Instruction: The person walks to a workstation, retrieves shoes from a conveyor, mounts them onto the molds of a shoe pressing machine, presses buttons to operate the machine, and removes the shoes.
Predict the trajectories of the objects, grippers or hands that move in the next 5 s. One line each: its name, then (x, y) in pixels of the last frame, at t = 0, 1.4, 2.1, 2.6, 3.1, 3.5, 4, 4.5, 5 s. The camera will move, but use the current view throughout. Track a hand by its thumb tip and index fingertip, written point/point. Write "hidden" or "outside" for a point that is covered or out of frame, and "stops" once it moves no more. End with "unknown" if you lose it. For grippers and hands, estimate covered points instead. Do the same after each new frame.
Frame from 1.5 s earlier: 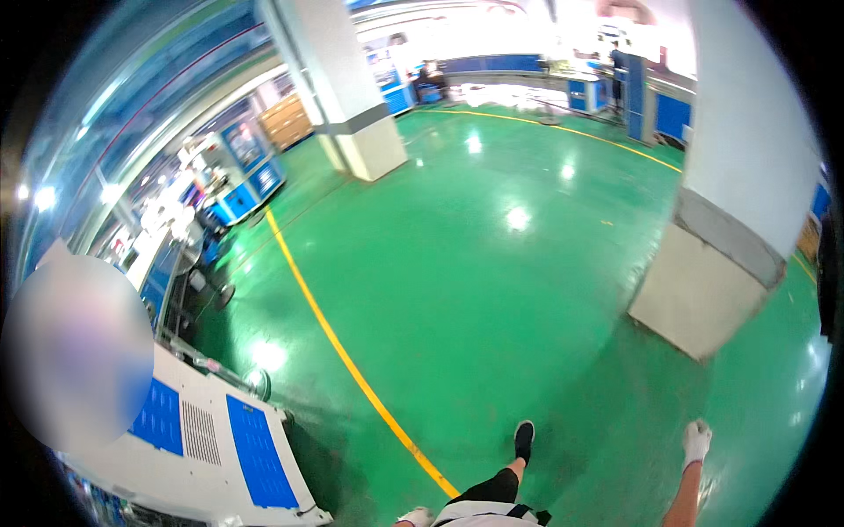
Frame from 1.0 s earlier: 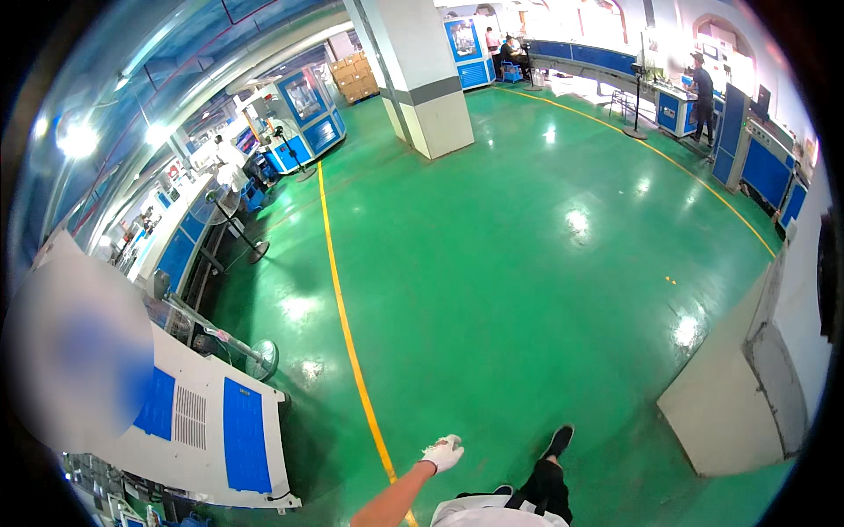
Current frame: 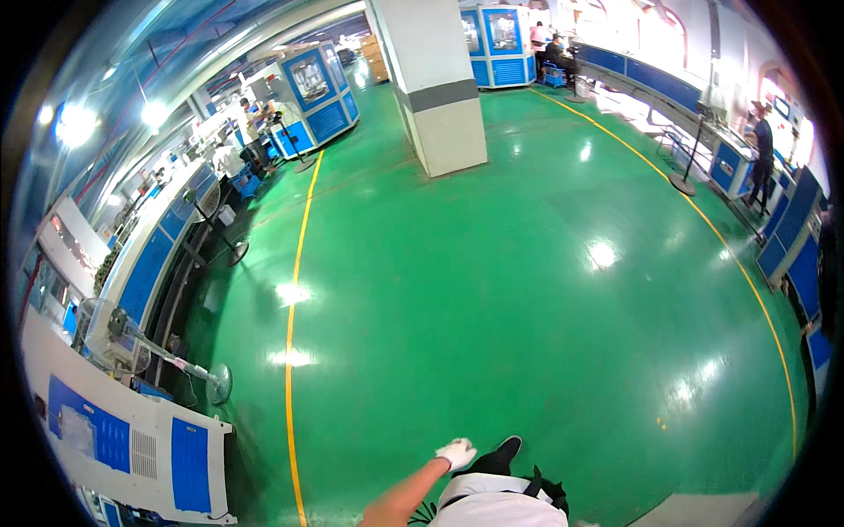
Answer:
left hand: (476, 450)/(469, 446) (656, 220)/(652, 223) (700, 213)/(697, 216) (728, 217)/(724, 220) (735, 195)/(731, 197) (719, 203)/(715, 205) (722, 212)/(718, 214) (701, 233)/(696, 239) (691, 248)/(687, 253)
right hand: (578, 521)/(572, 525) (667, 336)/(666, 342) (726, 285)/(723, 288) (734, 271)/(733, 273) (743, 257)/(740, 258) (751, 237)/(750, 244) (736, 214)/(736, 220) (714, 218)/(715, 224) (688, 230)/(688, 233)

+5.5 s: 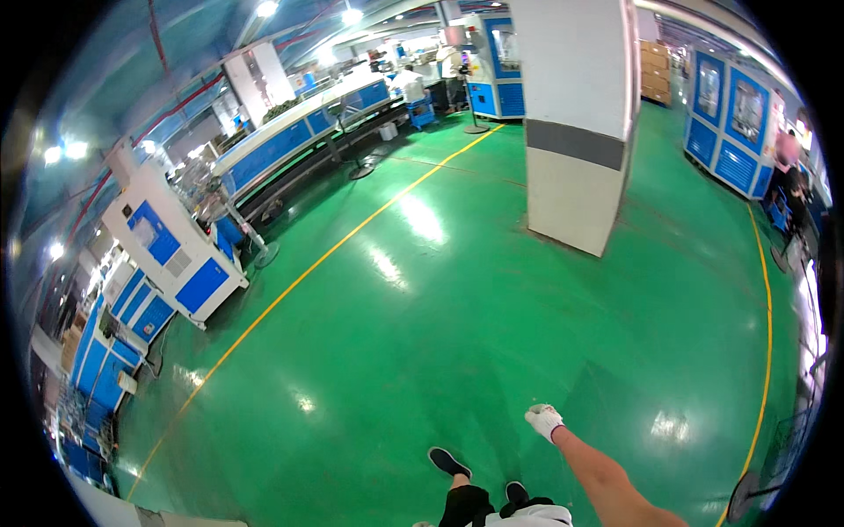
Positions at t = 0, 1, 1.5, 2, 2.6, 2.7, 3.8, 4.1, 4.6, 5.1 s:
left hand: (432, 526)/(428, 524) (327, 405)/(330, 410) (303, 347)/(304, 353) (253, 340)/(254, 345) (227, 327)/(228, 330) (222, 327)/(223, 331) (196, 332)/(198, 337) (197, 329)/(199, 335) (223, 283)/(225, 287) (254, 247)/(257, 250)
right hand: (527, 417)/(531, 415) (419, 367)/(430, 368) (341, 291)/(348, 295) (323, 319)/(330, 321) (289, 309)/(296, 311) (283, 311)/(289, 313) (245, 312)/(251, 315) (255, 315)/(260, 318) (267, 292)/(267, 294) (285, 279)/(286, 284)

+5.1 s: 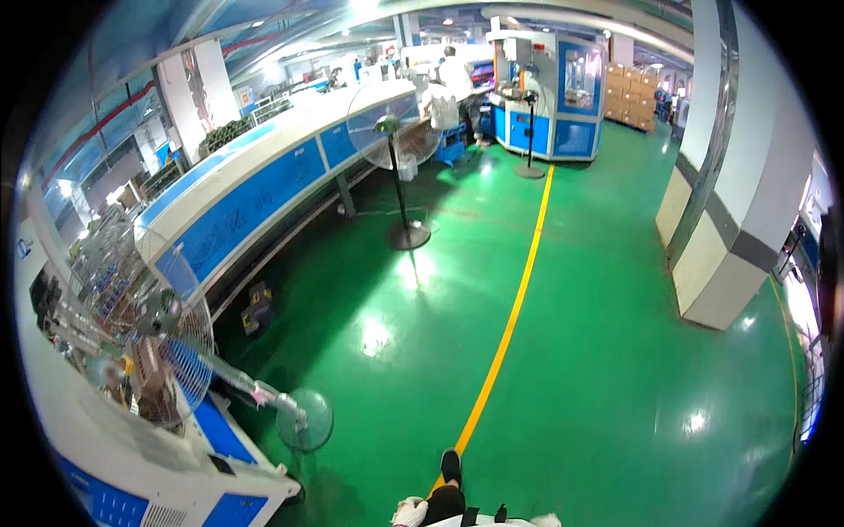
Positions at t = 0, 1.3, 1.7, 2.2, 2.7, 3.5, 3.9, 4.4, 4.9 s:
left hand: (421, 504)/(417, 501) (490, 305)/(482, 308) (528, 267)/(522, 273) (556, 242)/(550, 248) (573, 253)/(565, 259) (607, 329)/(600, 339) (612, 387)/(607, 398) (610, 471)/(610, 476) outside
right hand: (523, 520)/(523, 524) (552, 367)/(548, 378) (571, 366)/(566, 370) (606, 300)/(603, 306) (622, 280)/(623, 285) (605, 287)/(610, 289) (626, 298)/(619, 298) (462, 435)/(462, 434) outside

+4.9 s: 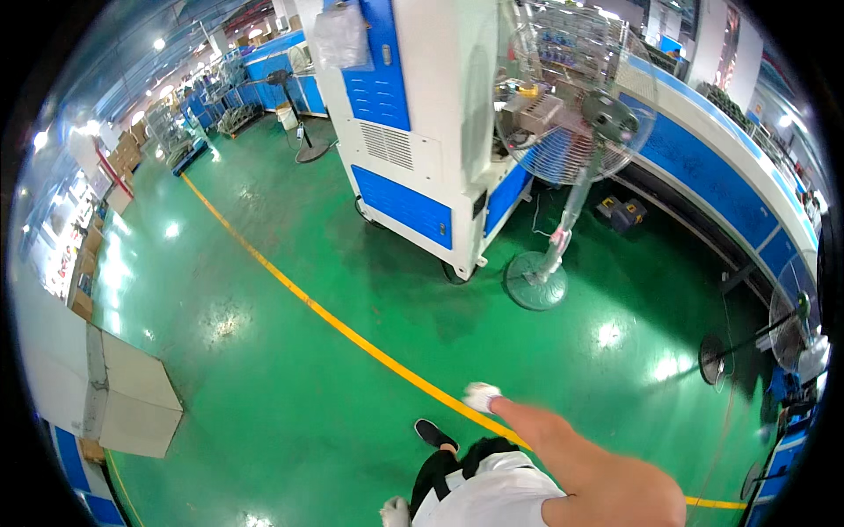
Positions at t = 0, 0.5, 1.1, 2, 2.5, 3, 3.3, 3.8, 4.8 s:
left hand: (399, 503)/(394, 504) (331, 408)/(331, 411) (271, 297)/(272, 304) (247, 195)/(248, 201) (262, 146)/(265, 150) (286, 75)/(296, 72) (313, 61)/(324, 59) (362, 57)/(370, 52) (433, 82)/(436, 86)
right hand: (458, 406)/(463, 403) (472, 392)/(477, 399) (309, 217)/(314, 218) (296, 188)/(299, 190) (282, 136)/(287, 141) (283, 90)/(287, 94) (308, 77)/(309, 82) (345, 68)/(346, 73) (404, 52)/(406, 52)

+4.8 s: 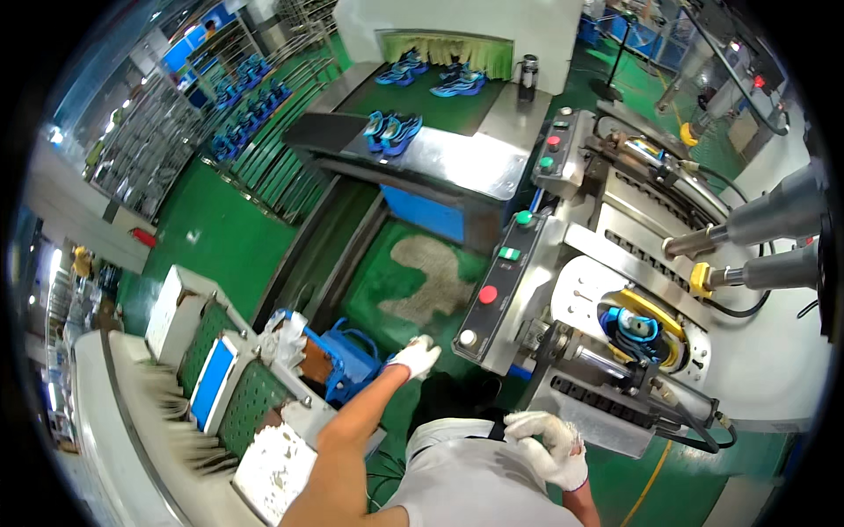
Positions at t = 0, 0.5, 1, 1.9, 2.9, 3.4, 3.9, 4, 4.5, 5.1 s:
black and blue sneaker: (393, 76) (393, 76) (393, 76) (393, 76) (400, 74) (413, 75) (523, 122) (513, 145) (495, 259) (661, 274)
black and blue sneaker: (636, 332) (636, 332) (636, 332) (636, 332) (636, 332) (636, 332) (636, 332) (636, 332) (676, 313) (606, 195)
left hand: (438, 350)/(429, 344) (380, 376)/(374, 382) (370, 275)/(364, 280) (418, 184)/(416, 191) (398, 69)/(387, 65) (412, 68)/(412, 68) (488, 105)/(512, 101) (519, 95)/(546, 81) (661, 316)/(677, 300) (586, 154)/(608, 166)
right hand: (524, 442)/(518, 435) (538, 363)/(534, 355) (519, 318)/(520, 301) (461, 208)/(461, 210) (413, 222)/(405, 239) (443, 131)/(451, 140) (485, 134)/(497, 145) (496, 137)/(506, 149) (461, 227)/(469, 256) (653, 268)/(651, 280)

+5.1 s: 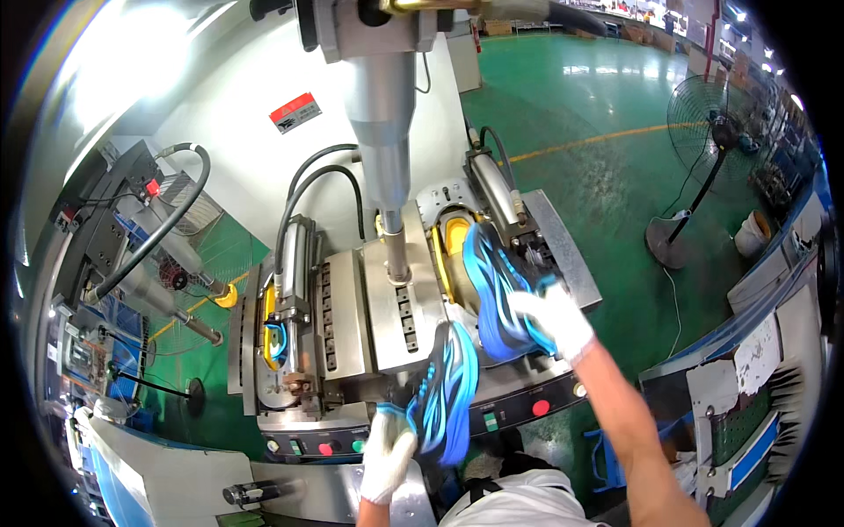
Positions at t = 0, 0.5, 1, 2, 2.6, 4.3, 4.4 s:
black and blue sneaker: (504, 290) (477, 269) (331, 348) stops
black and blue sneaker: (444, 391) outside outside outside (626, 369) hidden hidden
black and blue sneaker: outside outside outside outside (538, 348) hidden hidden
left hand: (411, 436)/(397, 406) outside outside outside (548, 358)/(530, 336) outside outside
right hand: (514, 301)/(513, 297) (473, 271)/(487, 263) (464, 440)/(457, 412) outside (626, 372)/(655, 364) outside outside

